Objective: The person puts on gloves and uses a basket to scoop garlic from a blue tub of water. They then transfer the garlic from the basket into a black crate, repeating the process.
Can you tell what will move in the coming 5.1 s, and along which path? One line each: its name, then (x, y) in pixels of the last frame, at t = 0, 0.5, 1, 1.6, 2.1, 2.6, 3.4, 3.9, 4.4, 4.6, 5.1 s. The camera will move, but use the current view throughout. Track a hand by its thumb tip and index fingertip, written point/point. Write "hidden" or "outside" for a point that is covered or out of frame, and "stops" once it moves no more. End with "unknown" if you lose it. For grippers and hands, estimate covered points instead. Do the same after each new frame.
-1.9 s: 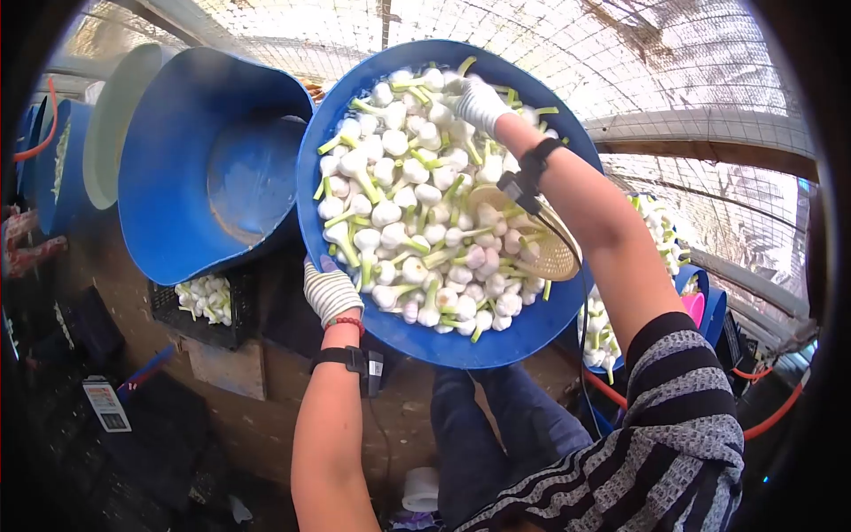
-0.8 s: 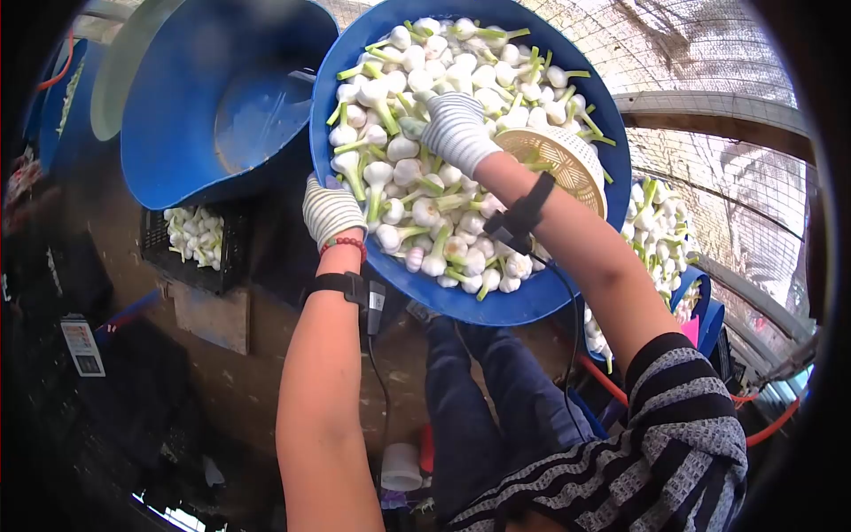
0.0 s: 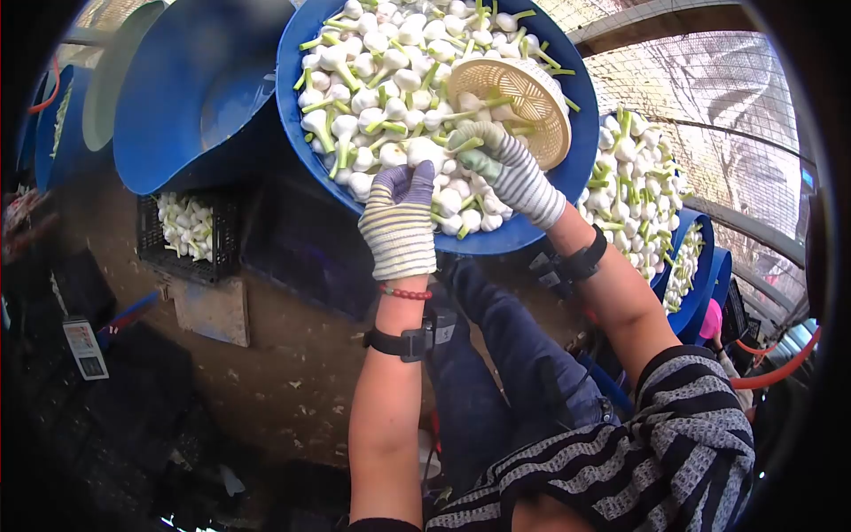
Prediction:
cream plastic colander basket: (511, 112) (511, 112) (511, 112) (511, 112) (511, 112) (511, 112) (436, 86) (516, 71) (477, 110) (496, 86) (502, 91)
garlic bulb with green stem: (424, 154) (447, 184) (445, 204) hidden hidden hidden hidden hidden hidden hidden hidden
left hand: (426, 168)/(412, 169) (439, 199)/(432, 198) (429, 219)/(427, 216) (370, 421)/(363, 410) (353, 317)/(336, 304) (371, 144)/(364, 142) (292, 123)/(271, 122) stops
right hand: (464, 154)/(454, 142) (482, 177)/(472, 163) (474, 206)/(471, 197) (458, 149)/(448, 141) (401, 169)/(372, 148) (475, 155)/(462, 127) (473, 113)/(470, 66) (553, 90)/(566, 64) (524, 129)/(502, 91) (543, 83)/(539, 46) (522, 170)/(521, 150)

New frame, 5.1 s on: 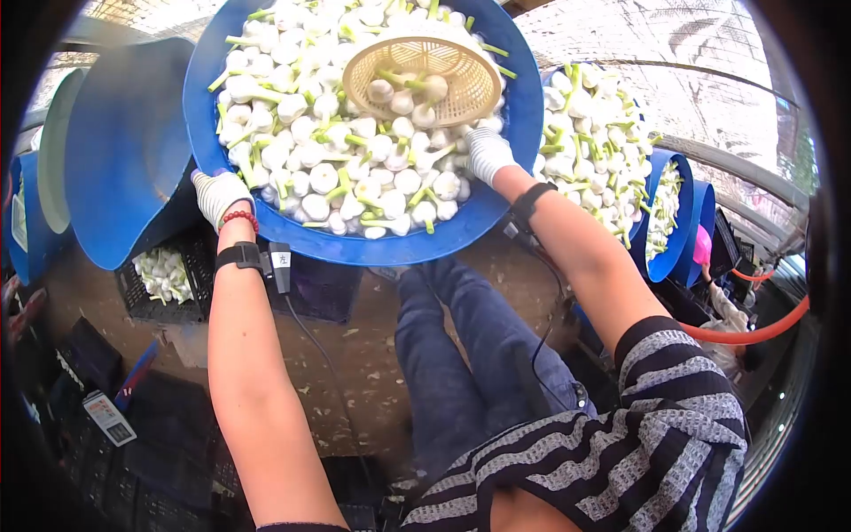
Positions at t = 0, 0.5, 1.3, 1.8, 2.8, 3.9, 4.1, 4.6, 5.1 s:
cream plastic colander basket: (423, 77) (423, 77) (423, 77) (418, 74) outside (375, 88) (400, 69) (365, 110) (447, 100)
garlic bulb with green stem: hidden (463, 172) (534, 233) hidden hidden hidden hidden hidden hidden
left hand: (215, 171)/(201, 173) (474, 209)/(456, 196) (439, 221)/(420, 207) (232, 169)/(224, 179) (222, 182)/(221, 188) (223, 178)/(225, 183) stops
right hand: (464, 154)/(460, 132) (482, 180)/(467, 155) (525, 228)/(521, 235) (467, 63)/(480, 34) (435, 12)/outside (434, 113)/(401, 63) (452, 88)/(444, 37) (406, 128)/(379, 90) (515, 149)/(519, 86)

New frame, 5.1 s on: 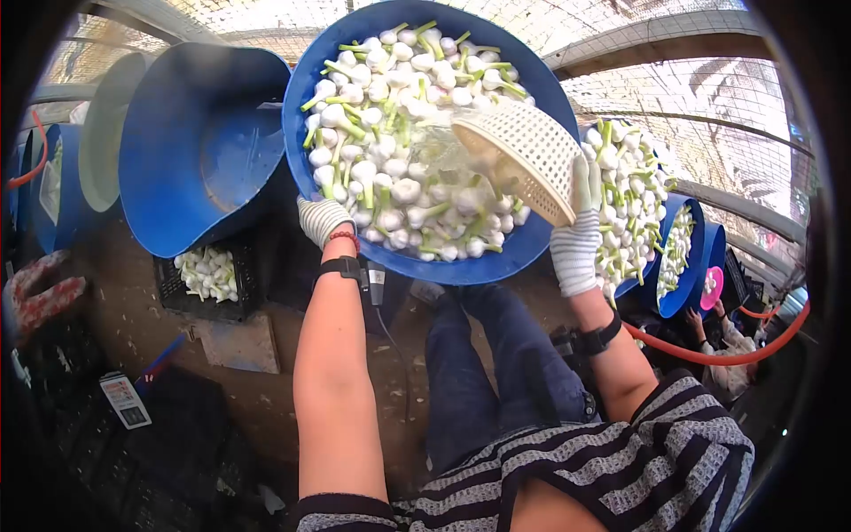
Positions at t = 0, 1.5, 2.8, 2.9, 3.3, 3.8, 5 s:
cream plastic colander basket: (519, 160) (457, 139) (447, 163) (453, 164) (467, 203) (482, 191) (486, 188)
garlic bulb with brownish skin: hidden hidden (392, 155) (392, 155) (402, 175) (418, 162) hidden
basketful of garlic bulbs: hidden hidden (420, 166) (430, 159) (456, 169) (449, 178) (452, 182)
left hand: (312, 192)/(311, 196) (312, 190)/(306, 194) (328, 179)/(294, 173) (370, 168)/(340, 150) (418, 189)/(382, 153) (423, 169)/(420, 157) (392, 175)/(386, 166)
right hand: (565, 202)/(574, 159) (475, 168)/(478, 145) (486, 173)/(474, 165) (495, 178)/(482, 168) (511, 222)/(494, 198) (515, 206)/(501, 188) (526, 208)/(509, 194)

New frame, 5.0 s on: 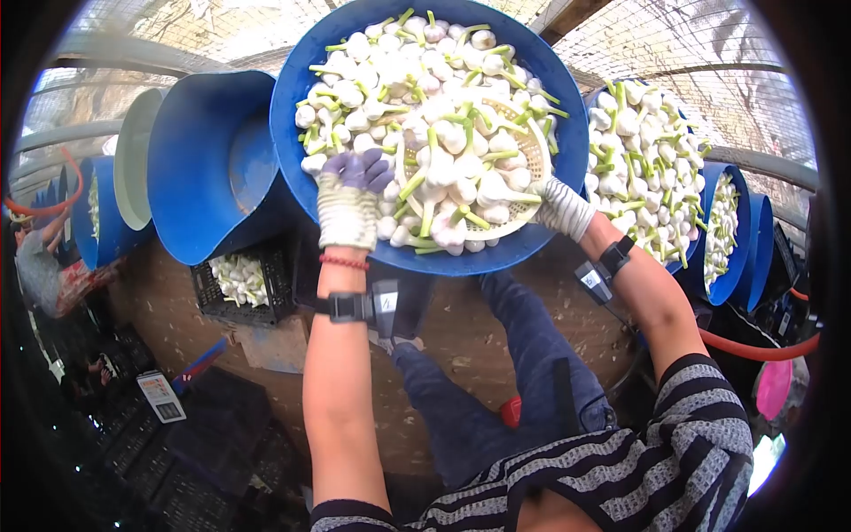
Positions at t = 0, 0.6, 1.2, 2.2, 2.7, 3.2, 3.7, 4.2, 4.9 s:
cream plastic colander basket: (476, 166) (365, 309) (345, 287) (478, 111) (442, 137) (486, 169) (371, 315) (373, 294) (405, 287)
basketful of garlic bulbs: (465, 170) (417, 253) (357, 270) (340, 267) stops
basketful of garlic bulbs: hidden hidden hidden hidden (433, 139) (476, 175) (367, 320) (346, 312) hidden
left hand: (355, 163)/(353, 155) (404, 461)/(374, 454) (400, 472)/(395, 470) (335, 213)/(325, 213) (332, 216)/(322, 218) (341, 209)/(327, 205) (308, 411)/(316, 407) (312, 382)/(322, 375) (291, 322)/(296, 321)
right hand: (523, 182)/(508, 170) (412, 340)/(400, 297) (369, 303)/(363, 279) (496, 140)/(491, 117) (484, 155)/(477, 152) (542, 214)/(531, 195) (409, 351)/(405, 310) (403, 312)/(404, 284) (426, 290)/(430, 284)

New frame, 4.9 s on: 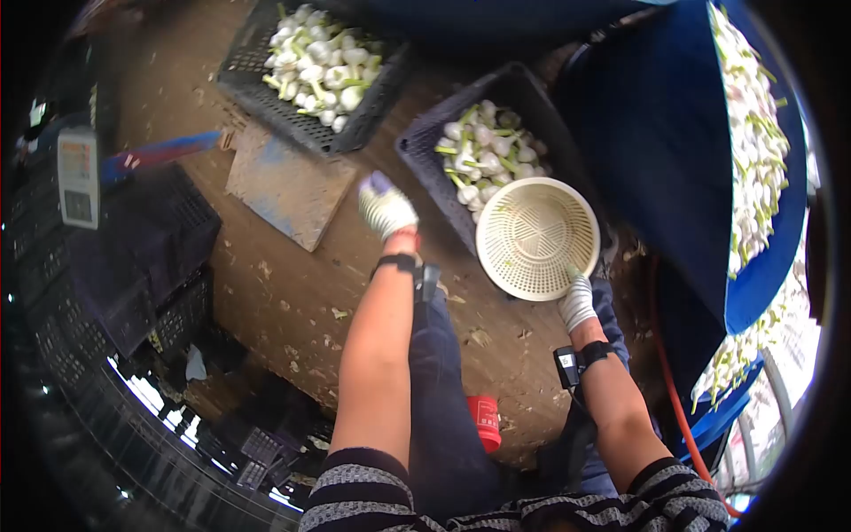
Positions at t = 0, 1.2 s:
left hand: (376, 171)/(379, 175) (470, 98)/(467, 95)

